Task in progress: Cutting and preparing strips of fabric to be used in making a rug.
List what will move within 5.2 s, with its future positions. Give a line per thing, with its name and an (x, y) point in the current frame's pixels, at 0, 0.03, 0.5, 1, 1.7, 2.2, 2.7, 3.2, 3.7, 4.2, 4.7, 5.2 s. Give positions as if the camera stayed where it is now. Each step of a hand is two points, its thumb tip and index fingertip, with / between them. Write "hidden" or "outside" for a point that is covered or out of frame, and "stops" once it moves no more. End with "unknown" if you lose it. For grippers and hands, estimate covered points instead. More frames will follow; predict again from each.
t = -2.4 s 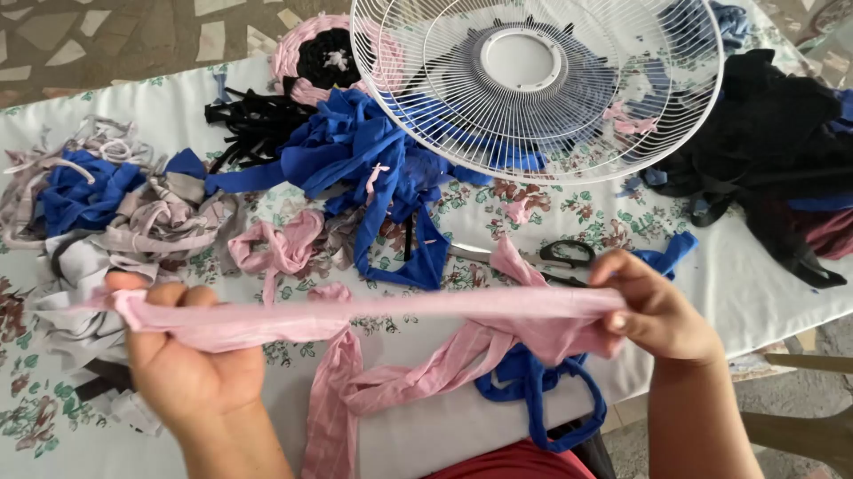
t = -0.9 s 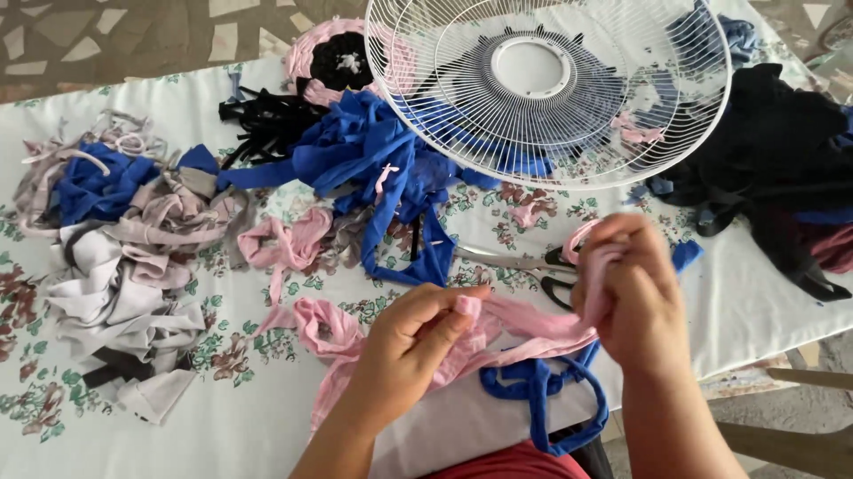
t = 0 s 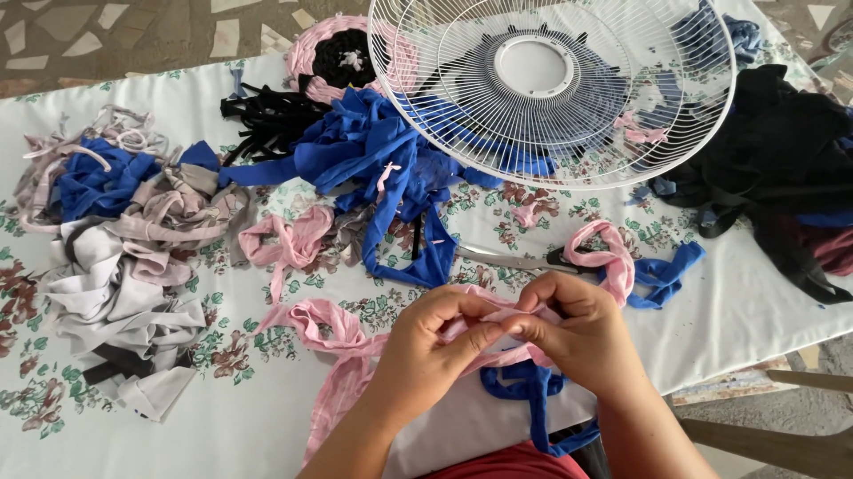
long pink fabric strip: (496, 326) (496, 326) (488, 326) (487, 320) (488, 319) (484, 329) (479, 333) (486, 333) (485, 329) (474, 324) (456, 332) (458, 319)
left hand: (508, 331)/(499, 326) (505, 330)/(496, 323) (490, 318)/(489, 307) (492, 323)/(489, 302) (494, 330)/(478, 315) (486, 320)/(486, 315) (464, 312)/(474, 311) (474, 322)/(485, 313) (488, 310)/(481, 305) (454, 307)/(452, 290) (413, 280)/(421, 272) (427, 270)/(434, 264)
right hand: (510, 323)/(527, 317) (509, 324)/(527, 319) (500, 323)/(489, 301) (505, 317)/(507, 312) (502, 324)/(516, 319) (497, 322)/(498, 306) (523, 331)/(518, 334) (522, 300)/(504, 273) (493, 321)/(489, 294) (531, 294)/(517, 280) (573, 290)/(573, 262) (564, 322)/(562, 290)

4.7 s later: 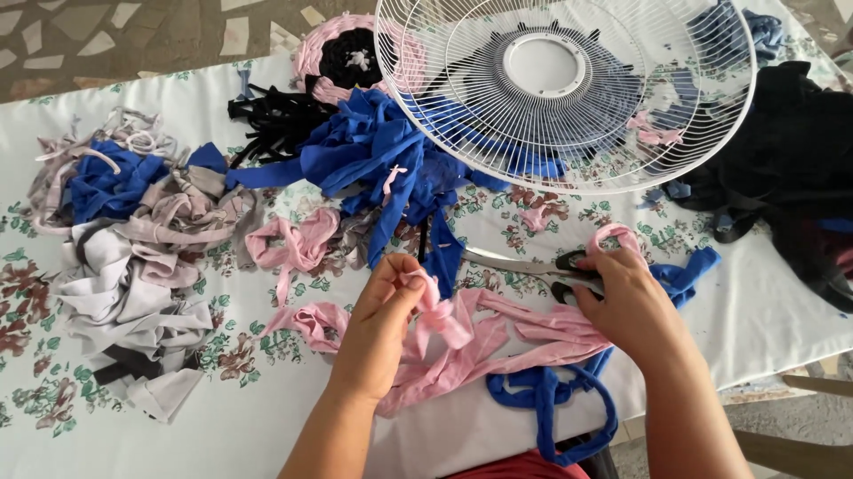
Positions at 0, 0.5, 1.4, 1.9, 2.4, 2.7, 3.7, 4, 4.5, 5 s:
long pink fabric strip: (460, 339) (462, 326) (480, 341) (483, 337) (485, 340) (466, 331) (459, 329) (459, 330) (460, 335) (462, 336)
black-handled scissors: (544, 269) (549, 282) (625, 246) (573, 265) (576, 261) (519, 327) (498, 330) (498, 330) (499, 334) (493, 322)
left hand: (417, 286)/(424, 278) (430, 276)/(437, 270) (475, 312)/(462, 303) (477, 307)/(492, 302) (484, 321)/(485, 307) (446, 276)/(455, 271) (441, 269)/(440, 264) (446, 270)/(445, 266) (447, 261)/(447, 259) (448, 258)/(448, 257)
right hand: (583, 294)/(584, 265) (573, 327)/(572, 294) (540, 296)/(557, 275) (504, 318)/(524, 292) (507, 311)/(526, 289) (504, 364)/(517, 329) (486, 375)/(504, 346) stops

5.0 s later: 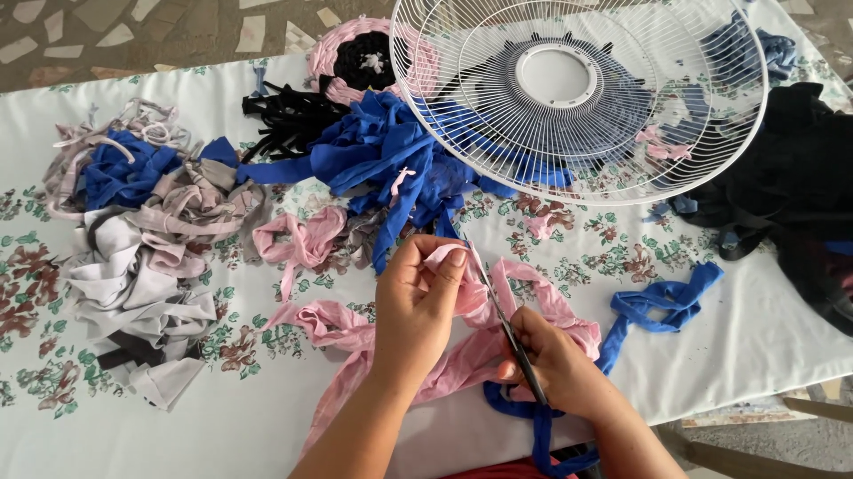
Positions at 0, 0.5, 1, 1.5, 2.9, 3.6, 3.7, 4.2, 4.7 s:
long pink fabric strip: (473, 335) (470, 337) (470, 338) (470, 337) (460, 337) (474, 339) (475, 342) (527, 346) (511, 344)
black-handled scissors: (504, 323) (499, 322) (503, 328) (505, 332) (525, 295) (509, 258) (501, 253) stops
left hand: (464, 259)/(463, 258) (451, 254)/(455, 260) (458, 264)/(458, 273) (465, 276)/(464, 278) (408, 252)/(425, 253) (427, 272)/(436, 284) (445, 287)/(453, 294) (516, 346)/(522, 338) (487, 341)/(492, 325)
right hand: (491, 373)/(515, 351) (490, 373)/(515, 354) (493, 379)/(514, 359) (506, 391)/(513, 366) (506, 345)/(502, 310) (549, 293)/(545, 255) (579, 243)/(558, 236) (567, 294)/(562, 275) (528, 311)/(511, 265)

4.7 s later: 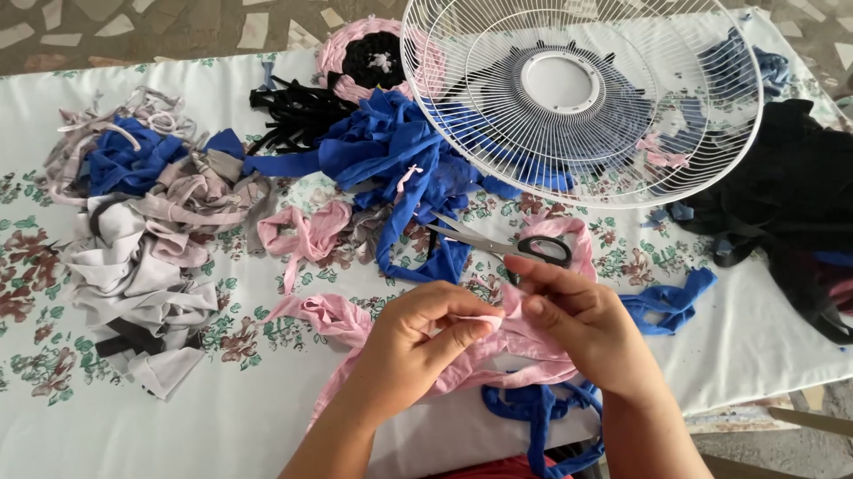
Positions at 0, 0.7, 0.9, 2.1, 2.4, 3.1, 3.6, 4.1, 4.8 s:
long pink fabric strip: (513, 339) (489, 327) (489, 330) (481, 329) (484, 329) (478, 331) (481, 343) (479, 347) (486, 340)
left hand: (491, 335)/(496, 320) (471, 303)/(458, 288) (472, 300)/(445, 282) (485, 296)/(455, 280) (487, 289)/(457, 258) (482, 297)/(481, 293) (478, 298)/(478, 286) (477, 294)/(479, 290) (480, 284)/(483, 288)
right hand: (529, 308)/(513, 263) (508, 299)/(499, 299) (516, 303)/(502, 305) (505, 301)/(493, 292) (507, 273)/(493, 278) (493, 275)/(486, 282) (488, 298)/(490, 285) (484, 297)/(493, 280) (498, 314)/(507, 286)

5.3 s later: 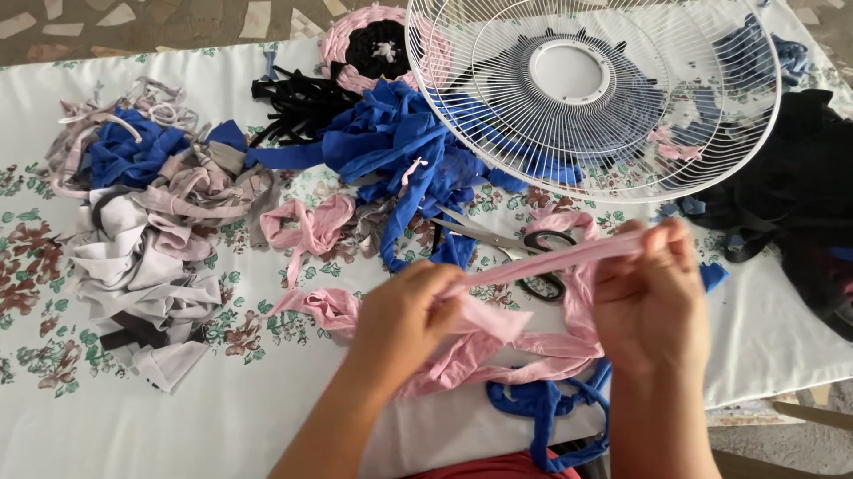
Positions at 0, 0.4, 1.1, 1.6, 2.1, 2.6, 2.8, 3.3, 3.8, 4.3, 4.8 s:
long pink fabric strip: (486, 319) (480, 337) (483, 335) (471, 333) (493, 335) (485, 334) (471, 336) (480, 313) (465, 348) (429, 266) (451, 274)
left hand: (459, 295)/(459, 281) (483, 328)/(475, 297) (450, 327)/(417, 344) (482, 322)/(464, 250) (467, 332)/(452, 341) (461, 309)/(463, 318) (485, 302)/(452, 315) (441, 297)/(423, 328) (442, 291)/(427, 313) (391, 289)/(378, 328) (429, 289)/(417, 313)
right hand: (661, 233)/(672, 234) (476, 312)/(477, 286) (569, 253)/(565, 260) (490, 302)/(492, 283) (567, 248)/(574, 238) (516, 280)/(495, 246) (477, 291)/(468, 286) (515, 196)/(498, 211) (441, 252)/(433, 212) (514, 196)/(506, 232) (474, 241)/(459, 274)

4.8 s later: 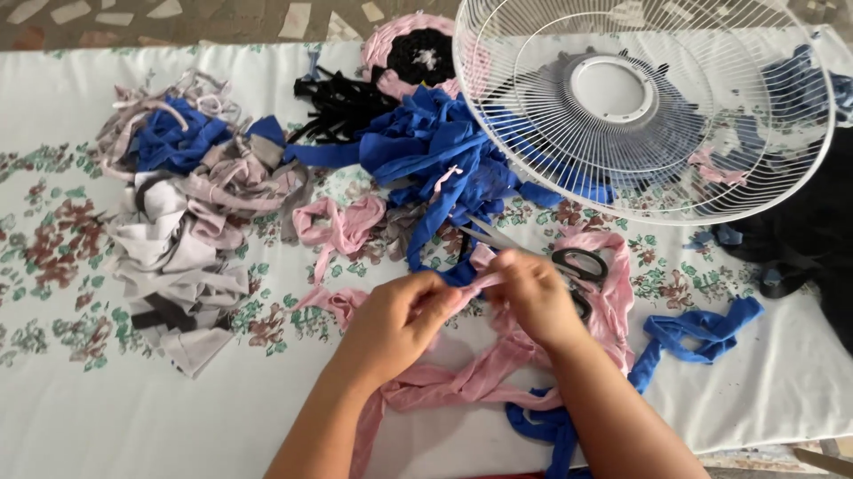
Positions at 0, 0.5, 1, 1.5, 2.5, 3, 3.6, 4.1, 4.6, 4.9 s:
long pink fabric strip: (480, 283) (456, 279) (451, 276) (468, 275) (465, 267) (464, 274) (476, 260) (472, 275) (488, 286) (469, 254)
left hand: (460, 296)/(444, 319) (438, 265)/(434, 287) (380, 267)/(387, 307) (454, 292)/(456, 285) (442, 300)/(439, 284) (441, 280)/(445, 273) (417, 281)/(417, 277) (447, 279)/(441, 274) (431, 308)/(418, 306) (379, 217)/(373, 249)
right hand: (505, 252)/(486, 284) (499, 244)/(477, 231) (580, 213)/(568, 260) (478, 257)/(477, 284) (545, 222)/(522, 255) (497, 238)/(478, 228) (599, 203)/(578, 239) (498, 244)/(498, 243) (657, 231)/(617, 271) (599, 229)/(598, 258)

